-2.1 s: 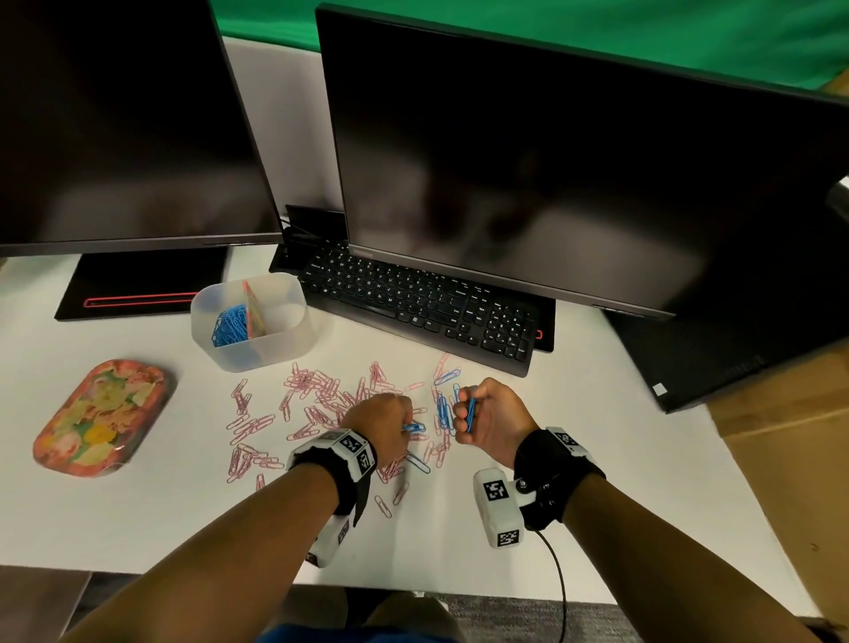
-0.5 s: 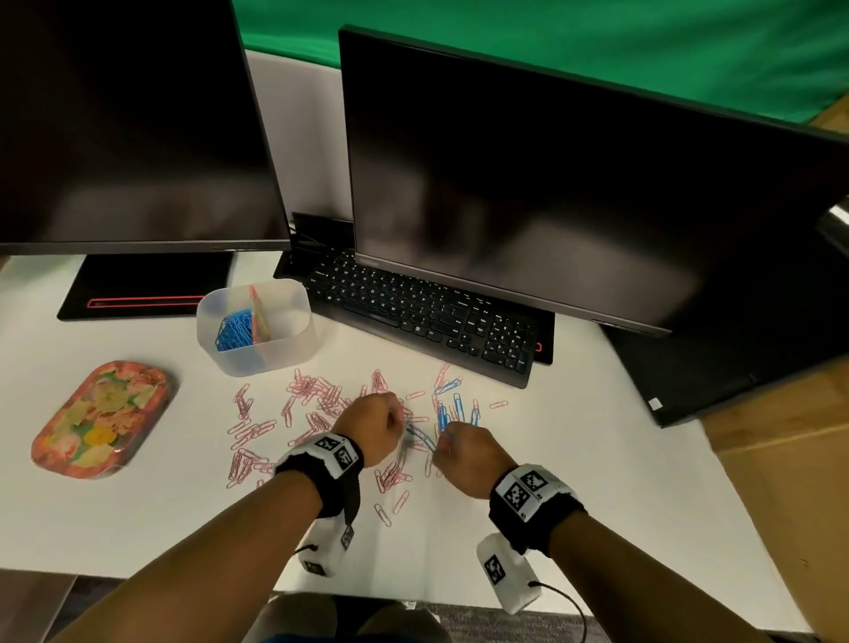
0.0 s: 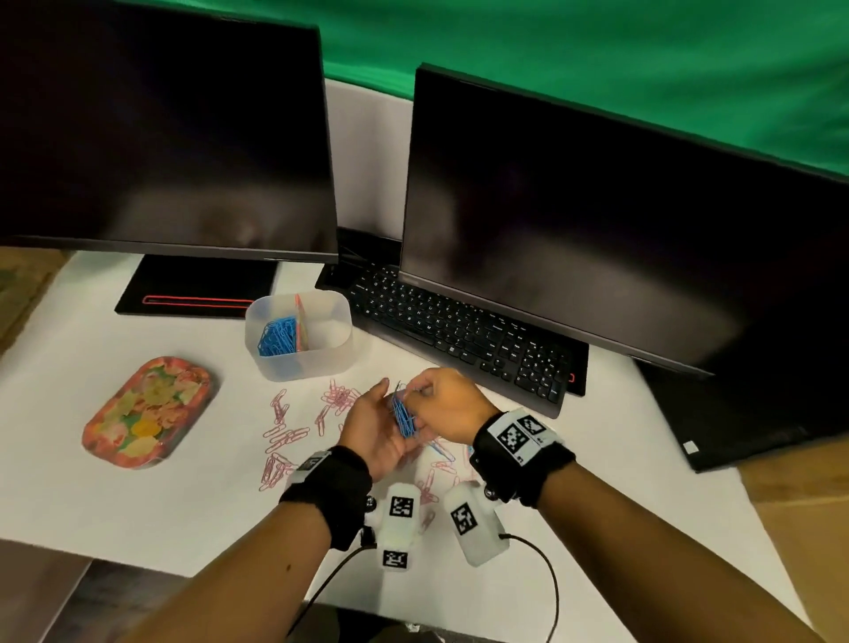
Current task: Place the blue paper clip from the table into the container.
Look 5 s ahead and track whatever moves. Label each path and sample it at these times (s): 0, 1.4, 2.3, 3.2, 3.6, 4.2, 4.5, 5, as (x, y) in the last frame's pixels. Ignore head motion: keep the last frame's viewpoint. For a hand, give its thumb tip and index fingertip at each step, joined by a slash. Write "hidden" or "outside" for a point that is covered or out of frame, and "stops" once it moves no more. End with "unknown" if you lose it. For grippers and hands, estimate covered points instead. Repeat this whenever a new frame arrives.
bunch of blue paper clips: (403, 416) (472, 442) (472, 442) (472, 442) (423, 420) (418, 432) (448, 419) (452, 410)
left hand: (395, 382)/(428, 388) (364, 354)/(372, 349) (376, 369)/(390, 366) (428, 424)/(441, 420) (427, 410)/(429, 416) (421, 399)/(423, 409) (440, 390)/(463, 404) (440, 384)/(468, 392)
right hand: (404, 393)/(406, 403) (510, 430)/(507, 428) (493, 431)/(485, 422) (492, 428)/(485, 431) (480, 434)/(484, 442) (481, 426)/(482, 438) (463, 408)/(470, 427) (474, 391)/(461, 380)

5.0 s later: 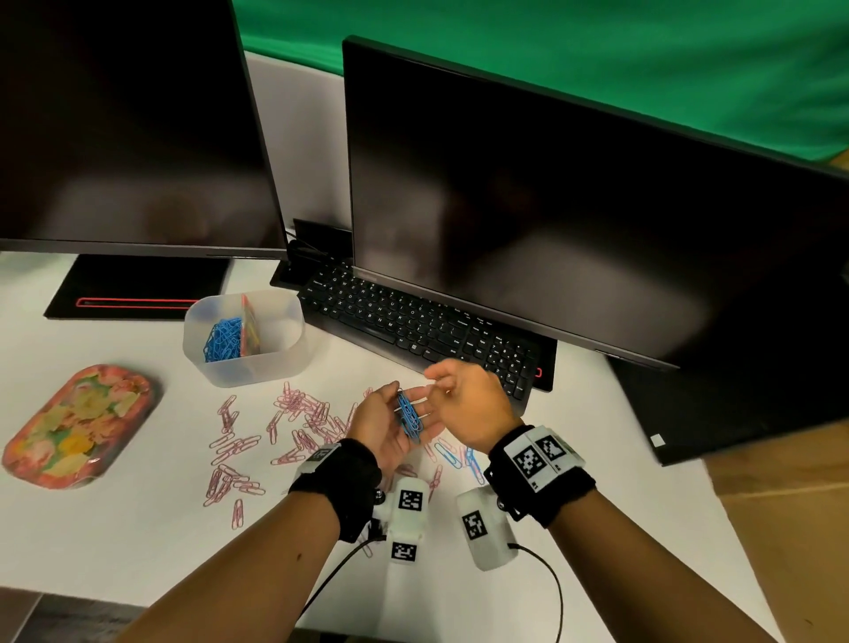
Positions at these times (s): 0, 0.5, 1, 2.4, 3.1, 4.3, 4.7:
bunch of blue paper clips: (409, 415) (403, 417) (420, 413) (466, 454) (440, 403) (428, 404) (344, 384)
left hand: (397, 387)/(426, 395) (398, 400)/(411, 399) (415, 396)/(437, 398) (435, 447)/(438, 449) (427, 412)/(444, 399) (425, 404)/(419, 413) (360, 401)/(371, 383)
right hand: (429, 395)/(418, 384) (430, 432)/(427, 426) (435, 409)/(432, 409) (478, 463)/(481, 468) (493, 452)/(491, 441) (485, 428)/(488, 438) (405, 400)/(398, 391)

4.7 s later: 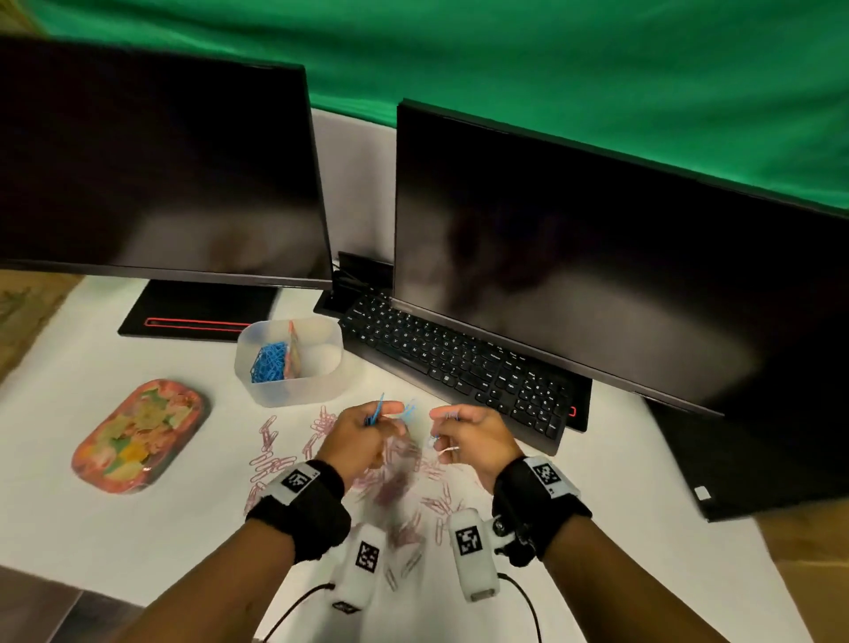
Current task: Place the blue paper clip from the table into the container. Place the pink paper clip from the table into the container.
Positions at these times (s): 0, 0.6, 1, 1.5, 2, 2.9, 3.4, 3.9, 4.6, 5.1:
clear divided plastic container: (289, 361) (289, 361) (289, 361) (289, 361) (289, 361) (289, 361) (289, 361) (289, 356) (305, 389) (305, 389)
bunch of blue paper clips: (378, 411) (216, 350) (233, 367) stops
bunch of pink paper clips: (391, 475) (391, 475) (391, 475) (391, 475) (376, 469) (370, 484) (339, 501) (366, 509) (374, 510) (375, 490)
left hand: (393, 429)/(403, 412) (249, 341)/(257, 342) (248, 337)/(255, 339) (282, 456)/(262, 415) (377, 469)/(373, 421) (373, 526)/(361, 458) (287, 533)/(301, 477) (297, 385)/(305, 360) (342, 506)/(350, 434) (357, 500)/(363, 486)
right hand: (436, 431)/(430, 421) (269, 344)/(272, 344) (299, 334)/(284, 335) (446, 474)/(490, 452) (411, 456)/(435, 425) (379, 497)/(409, 455) (367, 473)/(369, 426) (438, 513)/(446, 459) (402, 548)/(423, 470) (378, 502)/(375, 488)

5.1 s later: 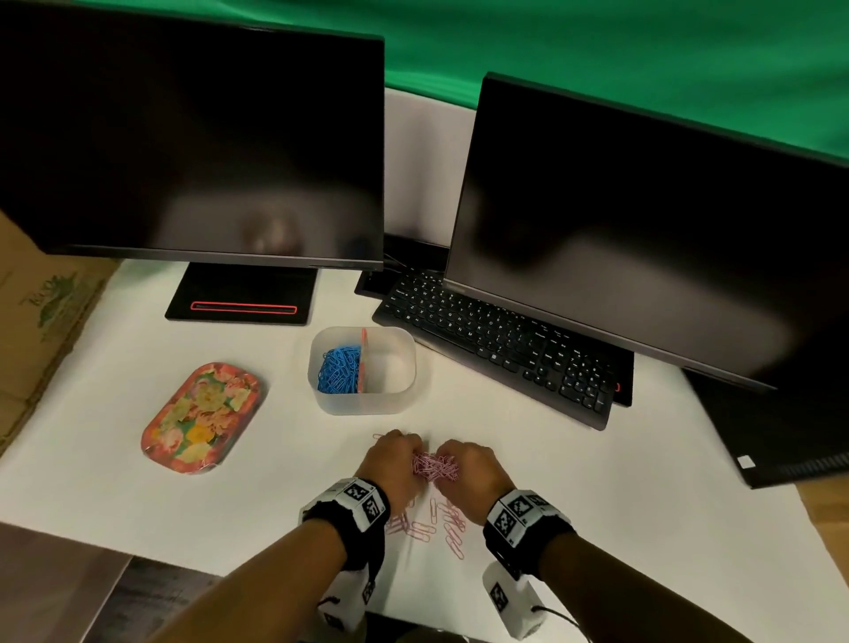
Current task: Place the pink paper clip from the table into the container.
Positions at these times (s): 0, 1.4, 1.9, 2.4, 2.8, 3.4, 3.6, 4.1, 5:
bunch of pink paper clips: (434, 465) (391, 359) (418, 495) (429, 514) (426, 510) (428, 503) (428, 489) (426, 471) (388, 359)
left hand: (421, 475)/(424, 462) (387, 359)/(391, 351) (369, 403)/(374, 411) (386, 516)/(420, 466) (378, 534)/(390, 473) (420, 540)/(415, 470) (419, 506)/(421, 486) (416, 482)/(423, 476) (399, 381)/(385, 366)
right hand: (442, 477)/(436, 463) (400, 361)/(401, 355) (450, 438)/(433, 415) (458, 516)/(440, 463) (492, 536)/(482, 502) (421, 548)/(431, 472) (426, 507)/(424, 479) (428, 481)/(416, 472) (396, 366)/(394, 360)

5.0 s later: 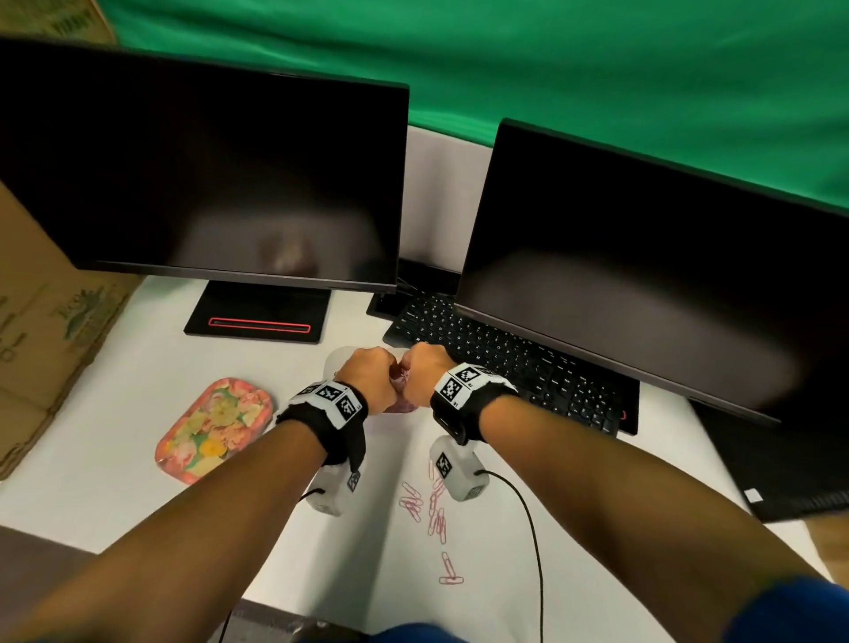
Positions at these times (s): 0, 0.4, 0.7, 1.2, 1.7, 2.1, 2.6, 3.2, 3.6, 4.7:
bunch of pink paper clips: (399, 381) (432, 499) (428, 510) (437, 531) (442, 531) (434, 508) (438, 469) (398, 393) stops
left hand: (409, 402)/(395, 387) (387, 404)/(398, 410) (389, 510)/(400, 470) (406, 520)/(423, 487) (434, 524)/(429, 529) (427, 505)/(432, 505) (400, 485)/(405, 476) (400, 476)/(410, 458) (424, 487)/(431, 488) (428, 496)/(433, 472)
right hand: (407, 387)/(404, 381) (453, 398)/(427, 390) (460, 509)/(425, 463) (467, 582)/(462, 498) (441, 533)/(438, 520) (440, 506)/(435, 499) (443, 464)/(443, 467) (440, 399)/(427, 394) (475, 544)/(448, 508) (445, 508)/(445, 500)

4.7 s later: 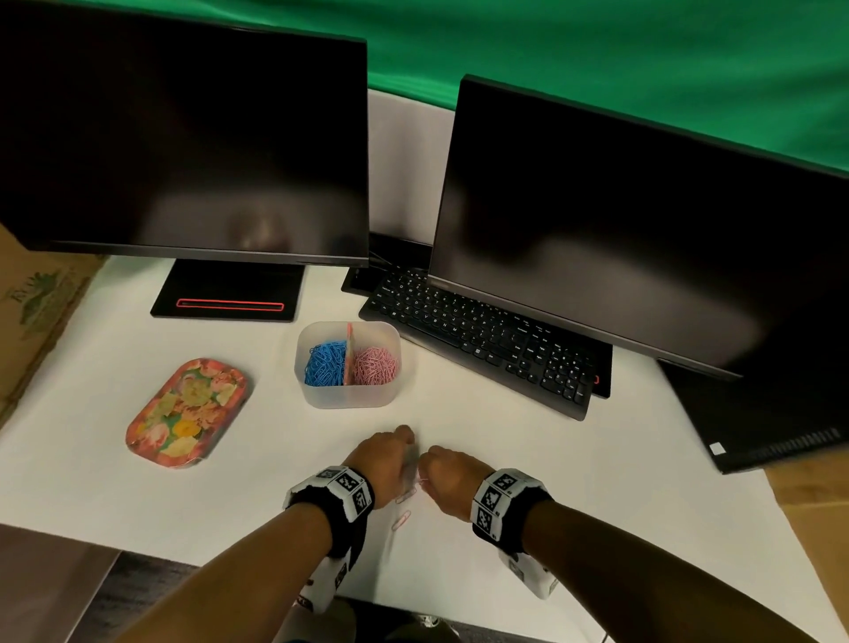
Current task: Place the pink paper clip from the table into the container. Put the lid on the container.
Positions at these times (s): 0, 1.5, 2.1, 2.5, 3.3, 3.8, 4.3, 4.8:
floral lid: (188, 411) (188, 411) (188, 411) (188, 411) (188, 411) (200, 383) (347, 335) (364, 353)
bunch of pink paper clips: (375, 366) (375, 366) (367, 442) (366, 398) (366, 368) (366, 368) (366, 368) hidden
left hand: (407, 464)/(412, 442) (398, 476)/(396, 479) (373, 448)/(386, 440) (372, 386)/(384, 386) (271, 354)/(270, 343) (221, 423)/(171, 372) (318, 383)/(340, 302) (331, 398)/(363, 319)
right hand: (425, 475)/(425, 468) (442, 477)/(431, 470) (410, 519)/(397, 516) (410, 491)/(397, 491) (389, 345)/(379, 336) (395, 344)/(402, 336) (390, 331)/(391, 340) (392, 365)/(395, 358)

